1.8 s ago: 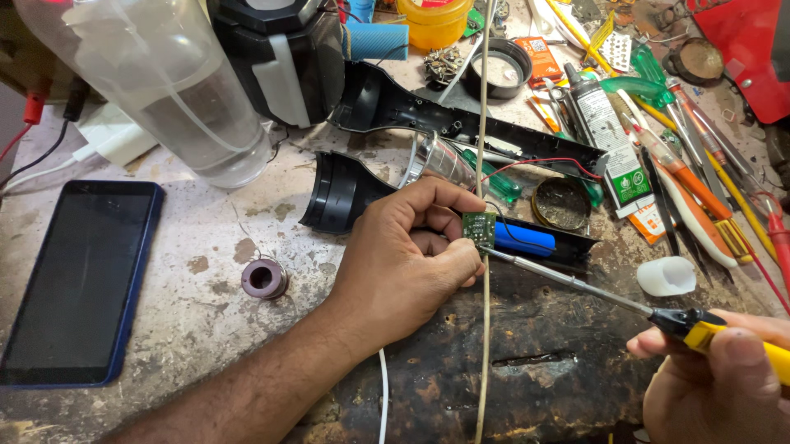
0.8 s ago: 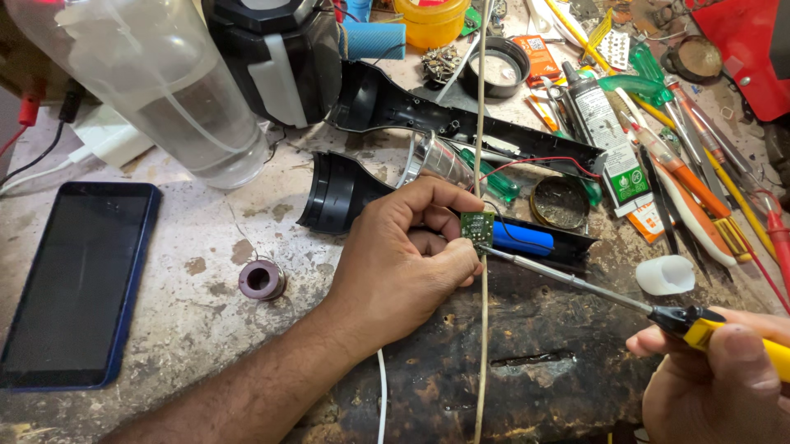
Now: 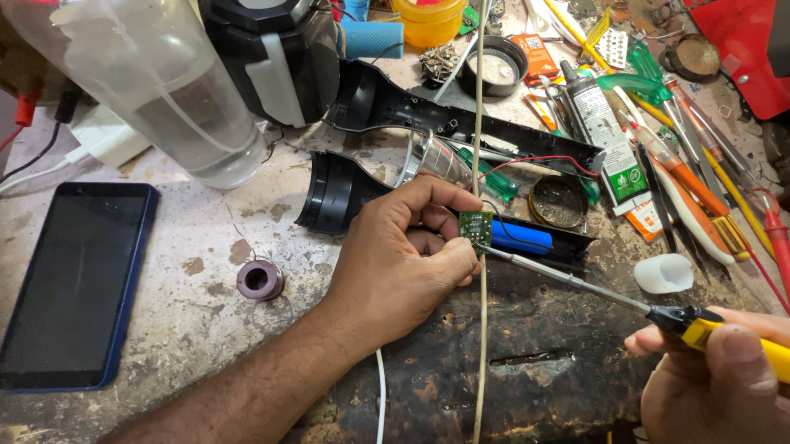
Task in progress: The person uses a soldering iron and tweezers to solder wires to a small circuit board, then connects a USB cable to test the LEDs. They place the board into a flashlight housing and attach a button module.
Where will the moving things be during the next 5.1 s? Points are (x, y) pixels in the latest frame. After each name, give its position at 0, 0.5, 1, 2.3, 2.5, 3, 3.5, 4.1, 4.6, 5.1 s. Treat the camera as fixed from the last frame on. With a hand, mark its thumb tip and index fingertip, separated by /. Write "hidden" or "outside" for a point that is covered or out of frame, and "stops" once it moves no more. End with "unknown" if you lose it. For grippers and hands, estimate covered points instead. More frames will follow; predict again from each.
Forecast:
yellow-handled soldering iron: (683, 322) (683, 322) (755, 324) (745, 320) (748, 319) (743, 322) (533, 178) (393, 155) (391, 158) (646, 204)
left hand: (465, 247)/(477, 211) (465, 247)/(477, 211) (469, 237)/(488, 197) (488, 271)/(495, 205) (483, 270)/(495, 207) (475, 269)/(496, 211) (469, 275)/(491, 212) (454, 276)/(457, 267) (451, 278)/(457, 262) (477, 271)/(482, 203)
right hand: (751, 338)/(694, 334) (750, 329)/(681, 329) (776, 340)/(706, 333) (749, 319)/(714, 311) (747, 316)/(720, 308) (738, 310)/(723, 298) (548, 173)/(543, 160) (414, 126)/(408, 131) (411, 125)/(405, 133) (662, 253)/(644, 244)

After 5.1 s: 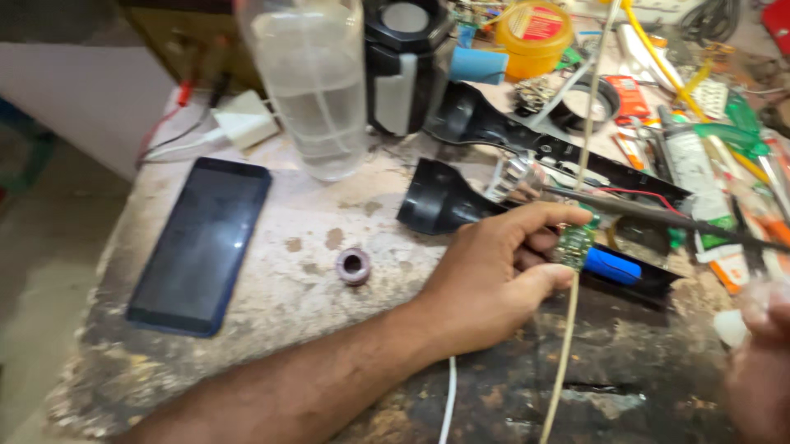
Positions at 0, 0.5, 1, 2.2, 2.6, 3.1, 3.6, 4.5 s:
yellow-handled soldering iron: (753, 243) outside outside (789, 355) (787, 355) (786, 352) stops
left hand: (570, 279)/(584, 216) (564, 276)/(590, 214) (559, 273)/(594, 211) (558, 272)/(599, 213) (557, 270)/(604, 207) (557, 274)/(597, 214) (560, 272)/(595, 218) (554, 272)/(595, 218)
right hand: (766, 293)/(744, 283) outside outside/(787, 380) outside/(784, 373) outside/(783, 378) outside/(783, 372) outside/(785, 373) outside/(785, 373)

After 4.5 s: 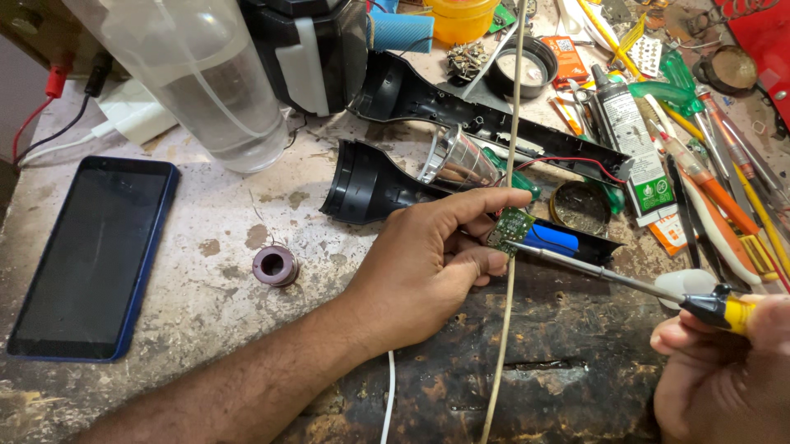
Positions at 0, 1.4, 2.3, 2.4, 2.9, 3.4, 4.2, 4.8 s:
yellow-handled soldering iron: (716, 310) (751, 322) (745, 343) (743, 341) (755, 335) outside outside outside
small green circuit board: (511, 231) (512, 224) (508, 218) (507, 216) (513, 211) (555, 239) (595, 241) (676, 440)
left hand: (486, 259)/(524, 197) (503, 256)/(516, 198) (497, 246)/(519, 195) (494, 245)/(516, 193) (499, 247)/(515, 195) (527, 284)/(519, 196) (524, 210)/(499, 187) (431, 231)/(438, 199)
right hand: (772, 329)/(718, 332) (789, 340)/(736, 339) (779, 346)/(723, 338) (779, 346)/(723, 338) (789, 342)/(732, 331) outside (746, 185)/(730, 138) outside

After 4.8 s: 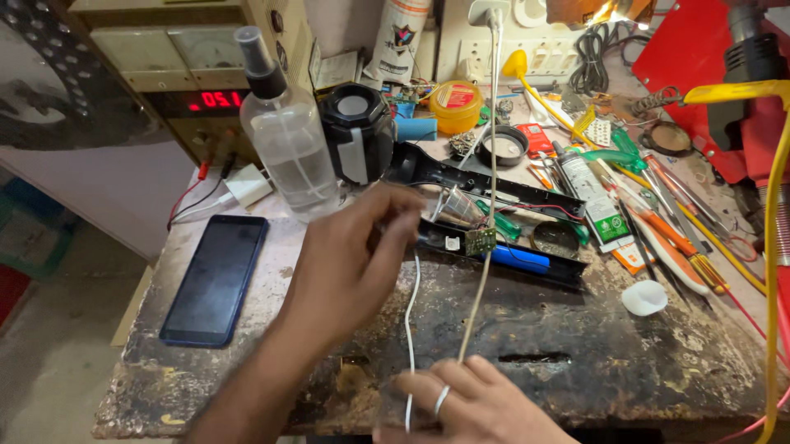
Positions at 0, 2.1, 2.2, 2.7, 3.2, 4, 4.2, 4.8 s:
small green circuit board: (480, 241) (480, 241) (480, 241) (477, 222) (469, 202) (473, 199) (473, 201) (472, 209)
white USB cable: (411, 358) hidden outside (623, 397) (633, 378) (647, 351) (647, 352) (653, 359)
left hand: (408, 219)/(413, 207) (454, 263)/(391, 242) (495, 278)/(428, 232) (486, 235)/(462, 184) (484, 230)/(464, 179) (484, 236)/(481, 191) (483, 237)/(482, 192) (487, 245)/(485, 198)

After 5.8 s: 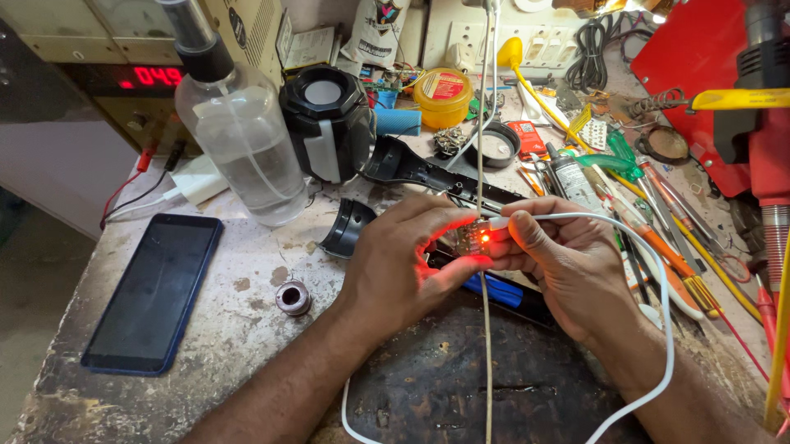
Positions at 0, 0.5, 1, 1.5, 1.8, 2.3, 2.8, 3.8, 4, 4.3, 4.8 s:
small green circuit board: (473, 239) (475, 233) (477, 237) (476, 236) (475, 231) (475, 234) (473, 238) (470, 235) (472, 237) (459, 225) (473, 239)
white USB cable: (648, 397) (650, 390) (651, 389) (652, 393) (654, 397) (665, 416) (652, 404) (648, 399) (650, 398) (660, 385) (620, 405)
left hand: (479, 268)/(472, 212) (484, 266)/(470, 209) (485, 266)/(471, 214) (483, 265)/(472, 209) (477, 258)/(473, 202) (477, 266)/(480, 199) (475, 267)/(476, 206) (479, 265)/(474, 210) (478, 267)/(470, 212) (475, 256)/(461, 192) (471, 265)/(474, 212)
right hand: (524, 218)/(507, 214) (526, 214)/(509, 213) (528, 213)/(509, 214) (518, 222)/(500, 210) (518, 222)/(498, 211) (508, 229)/(497, 215) (506, 231)/(492, 219) (533, 214)/(491, 204) (527, 214)/(494, 200) (618, 175)/(634, 139) (500, 244)/(502, 218)

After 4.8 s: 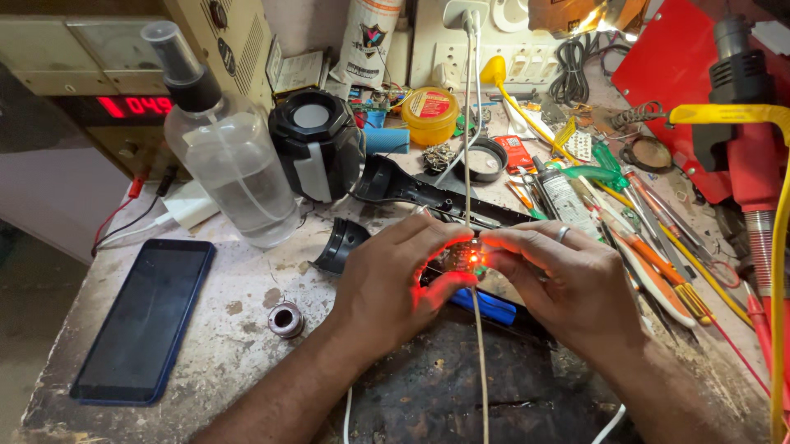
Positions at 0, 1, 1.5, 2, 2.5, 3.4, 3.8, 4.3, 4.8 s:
white USB cable: (614, 419) (607, 413) (608, 402) (600, 398) (598, 404) (599, 409) (605, 418) stops
right hand: (491, 260)/(492, 234) (496, 266)/(499, 242) (517, 242)/(508, 215) (496, 251)/(485, 228) (494, 256)/(487, 231) (488, 257)/(488, 229) (488, 260)/(486, 238) (488, 264)/(489, 243) (488, 267)/(491, 247)

